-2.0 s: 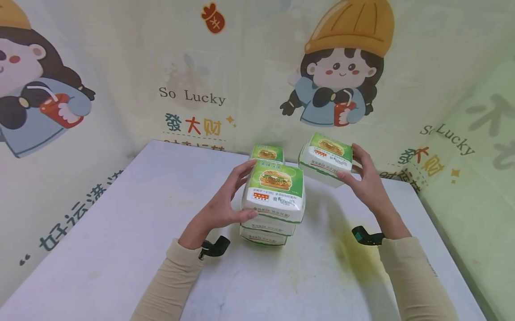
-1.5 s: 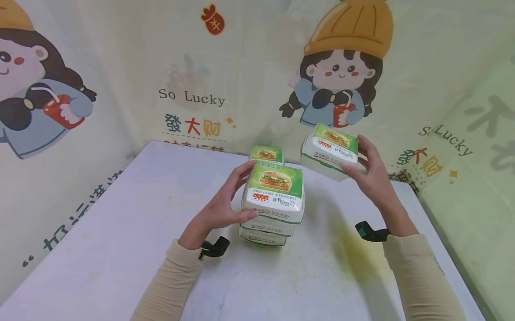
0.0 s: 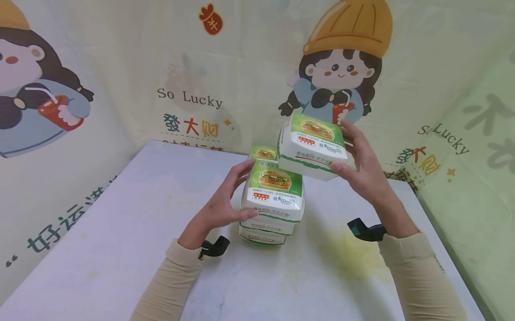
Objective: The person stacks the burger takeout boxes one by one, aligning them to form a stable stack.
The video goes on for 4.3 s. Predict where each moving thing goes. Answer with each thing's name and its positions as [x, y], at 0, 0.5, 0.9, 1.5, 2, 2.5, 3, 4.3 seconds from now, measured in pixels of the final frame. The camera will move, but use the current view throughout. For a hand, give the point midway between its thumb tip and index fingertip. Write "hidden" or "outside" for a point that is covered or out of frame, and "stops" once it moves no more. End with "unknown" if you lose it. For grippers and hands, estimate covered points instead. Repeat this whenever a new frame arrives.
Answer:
green and white burger box: [312, 145] [306, 150] [298, 155] [289, 159] [284, 164] [283, 167] stops
left hand: [254, 188] [255, 189] [256, 188] [255, 187] [256, 189] [256, 189] [256, 187] [232, 171]
right hand: [335, 141] [327, 145] [321, 149] [312, 154] [309, 159] [308, 163] [308, 164] [315, 172]

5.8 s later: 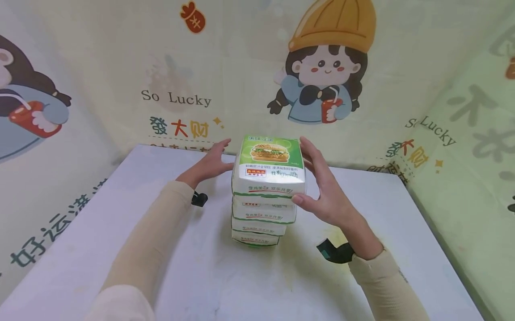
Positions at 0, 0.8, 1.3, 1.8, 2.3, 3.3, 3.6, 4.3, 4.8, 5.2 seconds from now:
green and white burger box: [270, 169] [270, 171] [270, 171] [269, 172] [268, 173] [269, 173] [269, 174] [269, 174] [266, 178] [265, 176]
green and white burger box: hidden hidden hidden hidden hidden [220, 167] [218, 175] [217, 186] [213, 183] [213, 184]

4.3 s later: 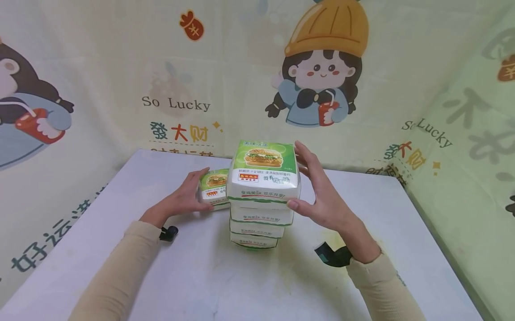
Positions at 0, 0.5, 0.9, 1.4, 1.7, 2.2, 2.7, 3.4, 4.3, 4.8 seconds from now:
green and white burger box: [216, 188] [212, 186] [211, 186] [212, 186] [209, 178] [201, 157] [202, 155] [203, 146] [209, 129] [221, 127]
left hand: [209, 188] [204, 184] [204, 184] [203, 183] [197, 176] [186, 155] [186, 152] [183, 141] [188, 122] [201, 120]

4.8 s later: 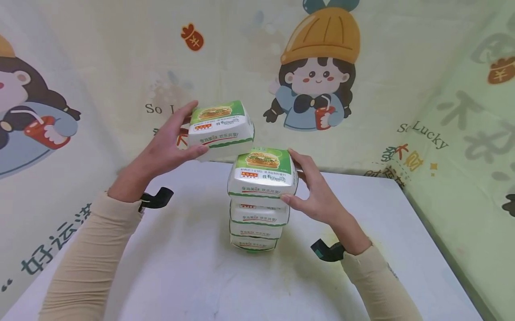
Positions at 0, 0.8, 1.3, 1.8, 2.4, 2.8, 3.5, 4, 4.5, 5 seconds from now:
green and white burger box: [220, 129] [240, 128] [250, 131] [262, 136] [265, 138] [268, 138] [272, 137] [276, 135] [276, 134] [272, 131]
left hand: [201, 123] [219, 122] [232, 121] [242, 124] [245, 125] [249, 131] [251, 134] [253, 134] [253, 136] [247, 135]

